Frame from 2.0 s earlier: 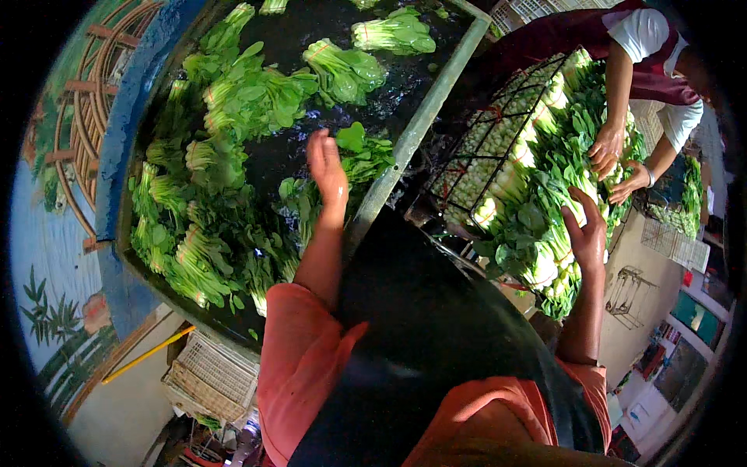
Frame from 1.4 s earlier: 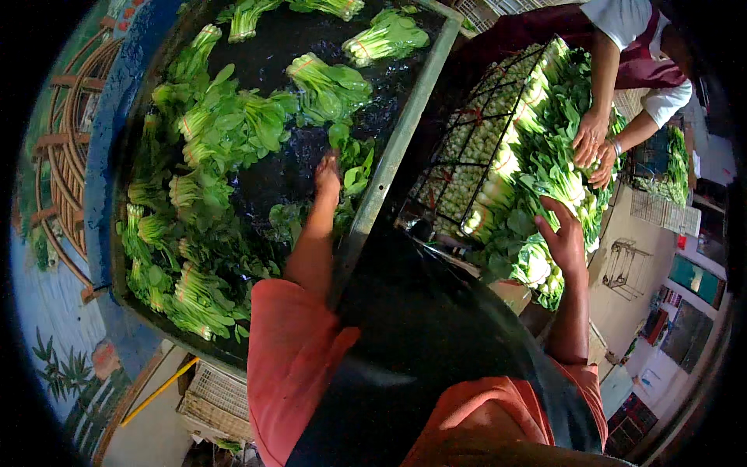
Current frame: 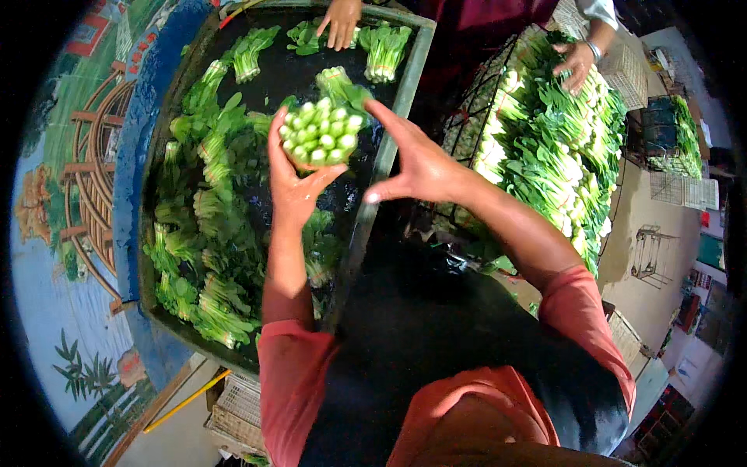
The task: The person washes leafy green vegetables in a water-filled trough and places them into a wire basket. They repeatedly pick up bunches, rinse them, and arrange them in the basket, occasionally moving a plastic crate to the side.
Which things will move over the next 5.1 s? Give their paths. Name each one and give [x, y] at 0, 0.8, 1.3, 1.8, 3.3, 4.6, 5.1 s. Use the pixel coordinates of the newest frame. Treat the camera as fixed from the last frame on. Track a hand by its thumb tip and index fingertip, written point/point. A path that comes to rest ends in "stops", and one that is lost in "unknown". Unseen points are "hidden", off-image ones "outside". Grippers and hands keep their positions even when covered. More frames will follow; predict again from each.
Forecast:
banded bok choy bunch: [321, 134] [459, 163] [513, 166] [513, 172] [566, 183] hidden hidden
banded bok choy bunch: hidden [298, 234] [282, 233] [302, 216] [532, 146] hidden hidden
banded bok choy bunch: [341, 90] [341, 90] [341, 90] [341, 90] [341, 90] [285, 66] [597, 183]
left hand: [347, 167]/[288, 109] [318, 246]/[317, 225] [248, 221]/[231, 214] [303, 217]/[311, 187] [550, 160]/[554, 134] [302, 75]/[273, 58] [495, 122]/[471, 50]
right hand: [373, 198]/[375, 104] [462, 168]/[464, 129] [519, 163]/[520, 141] [520, 186]/[528, 154] [566, 174]/[577, 155] [566, 206]/[582, 184] [461, 165]/[532, 77]

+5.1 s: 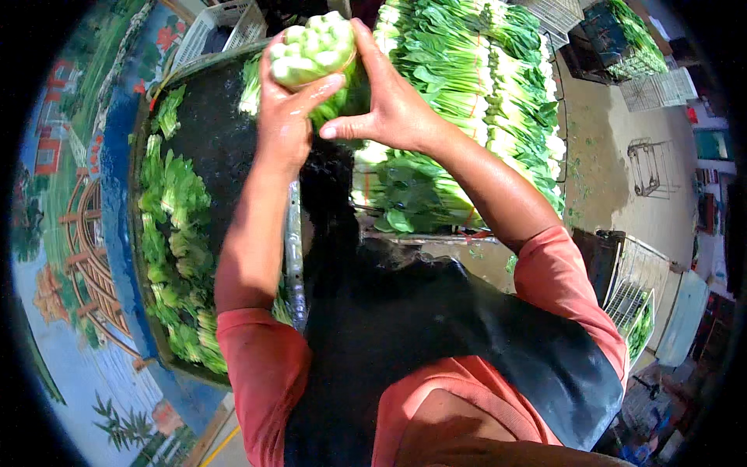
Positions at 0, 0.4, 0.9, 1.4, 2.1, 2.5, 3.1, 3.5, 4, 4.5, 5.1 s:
banded bok choy bunch: [315, 64] [394, 159] [382, 173] [391, 173] [379, 178] [379, 178] hidden hidden hidden hidden hidden
banded bok choy bunch: [183, 189] [183, 189] [187, 192] [230, 201] [265, 193] [268, 109] [394, 199] [390, 188] stops
banded bok choy bunch: hidden hidden hidden [194, 176] [194, 176] [194, 176] [194, 176] [194, 176] [215, 168] [272, 154] [277, 129]
left hand: [332, 81]/[292, 36] [294, 171]/[286, 151] [203, 210]/[187, 203] [235, 213]/[235, 205] [270, 190]/[245, 175] [281, 139]/[236, 83] [398, 203]/[394, 186] [259, 170]/[247, 152] [225, 170]/[211, 173] [281, 151]/[287, 148] [263, 91]/[278, 87]
right hand: [325, 134]/[355, 23] [394, 186]/[388, 119] [392, 199]/[383, 148] [410, 203]/[402, 151] [397, 202]/[384, 145] [292, 158]/[286, 72] [377, 159]/[383, 119] [387, 156]/[391, 117] [391, 151]/[399, 116] [387, 149]/[393, 114] [318, 146]/[278, 79]

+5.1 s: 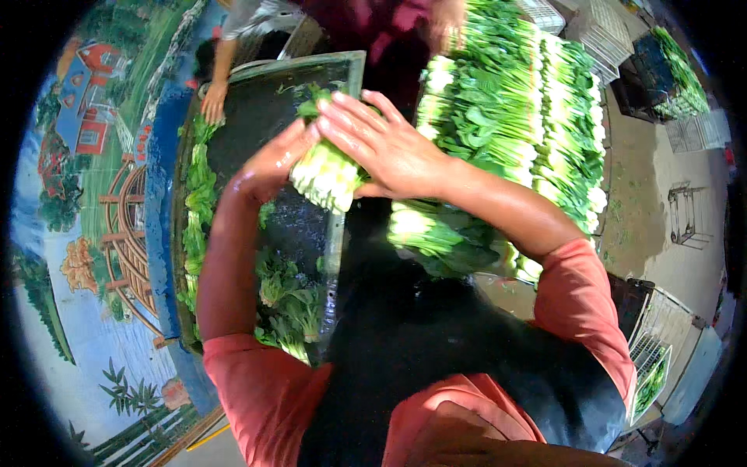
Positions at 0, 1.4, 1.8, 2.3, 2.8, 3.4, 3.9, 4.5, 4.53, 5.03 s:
banded bok choy bunch: [327, 163] [441, 194] stops
banded bok choy bunch: hidden [273, 194] [273, 166] [345, 104] [437, 154] [456, 167] stops
banded bok choy bunch: hidden hidden hidden hidden hidden [281, 254] [300, 247] [316, 245] [316, 245] [326, 230]
left hand: [316, 124]/[331, 118] [271, 173]/[243, 165] [282, 161]/[255, 149] [336, 105]/[310, 65] [429, 180]/[419, 151] [269, 260]/[267, 265] [288, 255]/[281, 249] [259, 230]/[252, 224] [260, 227]/[250, 219] [315, 215]/[303, 212]
right hand: [365, 183]/[330, 118] [438, 156]/[444, 120] [439, 159]/[449, 124] [339, 115]/[337, 76] [429, 101]/[441, 70] [445, 114]/[449, 90] [449, 113]/[455, 90] [443, 113]/[450, 91] [445, 113]/[452, 92] [439, 116]/[445, 91]

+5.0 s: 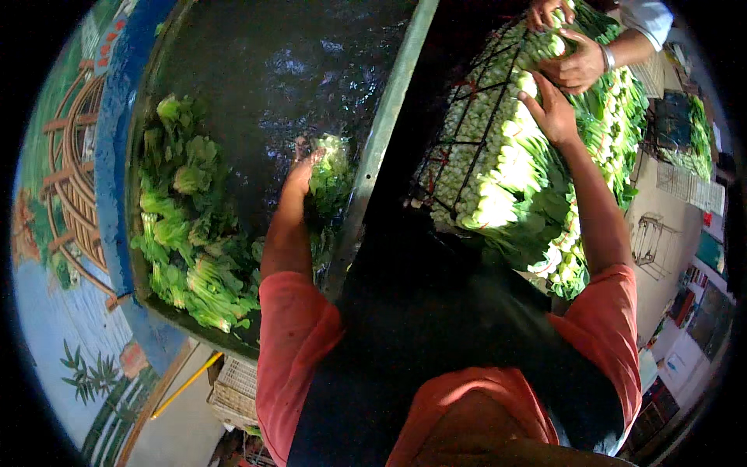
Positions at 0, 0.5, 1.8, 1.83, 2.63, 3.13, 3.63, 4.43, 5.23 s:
banded bok choy bunch: [329, 169] [331, 71] [546, 118] [544, 116] hidden hidden hidden hidden hidden
banded bok choy bunch: hidden hidden hidden hidden [279, 278] [307, 274] [301, 249] [417, 244] [591, 244]
banded bok choy bunch: hidden hidden hidden hidden [286, 272] [311, 218] [304, 202] [559, 286] [592, 292]
left hand: [321, 149]/[301, 141] [314, 92]/[262, 41] [519, 115]/[521, 87] [522, 115]/[523, 86] [289, 297]/[259, 286] [290, 274]/[297, 273] [309, 260]/[285, 232] [434, 293]/[376, 159] [595, 257]/[612, 235]
right hand: [524, 94]/[534, 71] [460, 101]/[487, 29] [540, 83]/[552, 66] [540, 81]/[551, 65] [406, 206]/[396, 189] [326, 231]/[306, 226] [315, 215]/[315, 184] [516, 308]/[569, 210] [575, 290]/[579, 289]

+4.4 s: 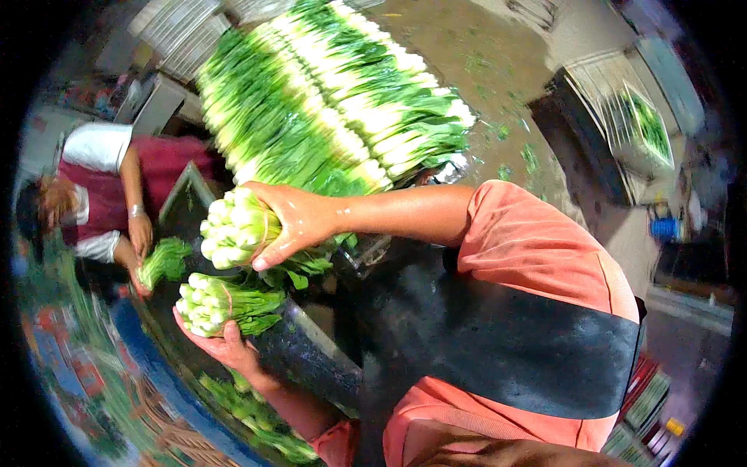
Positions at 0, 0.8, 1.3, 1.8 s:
banded bok choy bunch: [224, 306] [421, 101] [418, 111] hidden
banded bok choy bunch: [253, 236] [458, 115] [456, 116] hidden
left hand: [229, 317]/[176, 304] [437, 97]/[426, 69] [445, 98]/[432, 74] [323, 276]/[305, 276]
right hand: [263, 274]/[231, 204] [461, 132]/[478, 122] [446, 125]/[456, 98] [398, 163]/[375, 144]

